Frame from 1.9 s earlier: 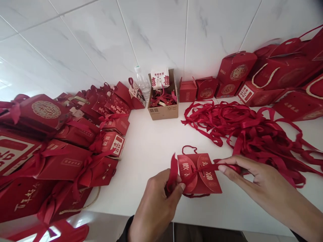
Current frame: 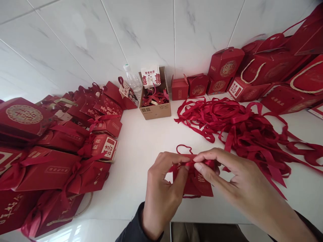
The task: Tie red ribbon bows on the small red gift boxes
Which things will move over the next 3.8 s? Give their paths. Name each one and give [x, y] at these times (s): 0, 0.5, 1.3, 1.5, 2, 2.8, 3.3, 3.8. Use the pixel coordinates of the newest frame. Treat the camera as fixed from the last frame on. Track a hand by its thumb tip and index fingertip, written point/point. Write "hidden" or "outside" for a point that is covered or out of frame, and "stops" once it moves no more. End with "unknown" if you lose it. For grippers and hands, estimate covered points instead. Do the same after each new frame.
red satin ribbon: [191, 165] [189, 173] [192, 171] [191, 170] [189, 168] [186, 169] [187, 166] [189, 164]
left hand: [182, 162]/[190, 161] [164, 180]/[174, 163] [164, 167]/[172, 174] [172, 161]/[177, 164] [180, 168]/[188, 163] [177, 155]/[186, 161] [195, 168]/[191, 164] [189, 160]/[194, 173]
right hand: [198, 163]/[195, 164] [212, 166]/[209, 166] [211, 161]/[207, 162] [206, 163]/[202, 162] [193, 164]/[189, 167] [203, 166]/[197, 166] [195, 162]/[190, 167] [201, 173]/[192, 177]

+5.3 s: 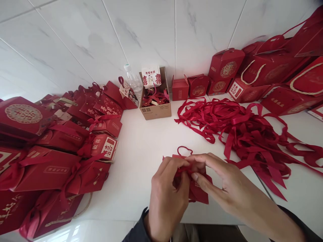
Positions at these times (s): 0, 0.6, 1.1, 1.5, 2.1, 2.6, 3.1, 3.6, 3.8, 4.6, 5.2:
small red gift box with gold characters: [194, 182] [191, 179] [192, 179] [191, 179] [192, 177] [192, 181] [193, 180] [192, 181] [191, 181] [192, 186] [193, 188]
red satin ribbon: [186, 171] [187, 170] [191, 175] [192, 176] [189, 175] [190, 178] [190, 179] [190, 176] [190, 179] stops
left hand: [182, 171]/[192, 167] [178, 175]/[177, 160] [177, 184]/[179, 172] [176, 181]/[177, 192] [181, 185]/[180, 191] [176, 183]/[178, 192] [168, 187]/[172, 187] [188, 161]/[189, 164] [181, 153]/[181, 158] [183, 199]/[191, 202] [184, 206]/[187, 208]
right hand: [194, 170]/[185, 162] [197, 165]/[194, 171] [201, 164]/[202, 165] [209, 161]/[205, 161] [206, 161]/[204, 157] [207, 160]/[206, 162] [210, 160]/[207, 156] [196, 185]/[196, 189] [203, 205]/[208, 216] [195, 166]/[195, 168] [195, 162]/[197, 166]

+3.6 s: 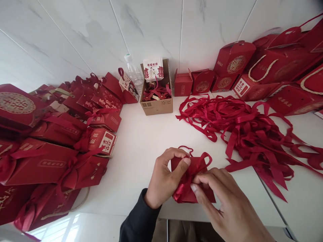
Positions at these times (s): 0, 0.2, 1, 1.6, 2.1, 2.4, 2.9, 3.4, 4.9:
small red gift box with gold characters: [193, 180] [191, 180] [193, 185] [193, 187] [194, 185] [194, 185] [192, 187] [191, 188] [195, 190]
red satin ribbon: [190, 175] [190, 177] [192, 178] [191, 179] [192, 180] [196, 182] [193, 181] [194, 184] [194, 184]
left hand: [189, 159]/[190, 162] [182, 150]/[181, 156] [182, 198]/[191, 202] [183, 204]/[186, 207] [181, 206]/[184, 208] [175, 169]/[173, 157] [182, 171]/[183, 168] [172, 163]/[174, 162] [181, 170]/[182, 175]
right hand: [196, 185]/[196, 188] [204, 205]/[208, 216] [196, 165]/[196, 166] [197, 161]/[198, 164] [197, 158]/[199, 163] [205, 174]/[207, 169] [201, 186]/[201, 190] [206, 189]/[204, 189] [216, 188]/[213, 180]

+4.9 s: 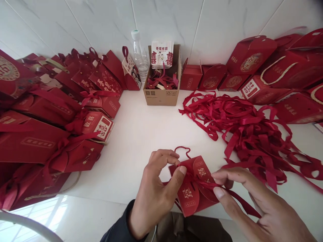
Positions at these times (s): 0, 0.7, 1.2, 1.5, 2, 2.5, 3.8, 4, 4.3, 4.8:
small red gift box with gold characters: [194, 186] [195, 184] [195, 180] [194, 180] [198, 187] [200, 185] [201, 186] [200, 188] [200, 190] [204, 193]
red satin ribbon: [194, 180] [193, 176] [194, 175] [194, 175] [194, 178] [199, 179] [200, 179] [200, 179] [199, 180] [203, 185]
left hand: [182, 165]/[182, 169] [181, 172]/[190, 167] [180, 164]/[180, 168] [177, 162]/[178, 165] [176, 164]/[179, 163] [193, 179]/[195, 171] [183, 170]/[188, 169] [183, 165]/[189, 167] [180, 164]/[187, 166] [178, 181]/[189, 179]
right hand: [217, 186]/[213, 178] [207, 169]/[201, 174] [220, 183]/[217, 185] [216, 182]/[211, 179] [221, 178]/[214, 174] [220, 187]/[220, 176] [221, 190]/[222, 189] [217, 189]/[218, 188] [216, 188]/[212, 185] [223, 190]/[215, 179]

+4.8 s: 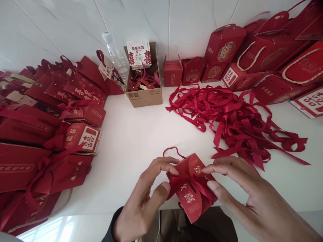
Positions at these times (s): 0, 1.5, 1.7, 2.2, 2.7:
small red gift box with gold characters: [193, 187] [200, 192] stops
red satin ribbon: [191, 180] [199, 184] stops
left hand: [167, 181]/[177, 177] [180, 180]/[178, 185] [181, 179]/[179, 187] [182, 180]/[188, 184] [181, 183]/[185, 189]
right hand: [210, 180]/[203, 171] [214, 178]/[213, 180] [212, 180]/[211, 180] [211, 184]/[205, 176] [205, 180]/[202, 187]

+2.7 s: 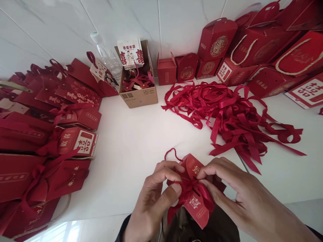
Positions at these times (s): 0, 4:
small red gift box with gold characters: [196, 190] [100, 122]
red satin ribbon: [192, 184] [89, 117]
small red gift box with plain flaps: [302, 15] outside
left hand: [178, 183]/[182, 188] [150, 121]/[151, 129]
right hand: [202, 178]/[199, 184] outside

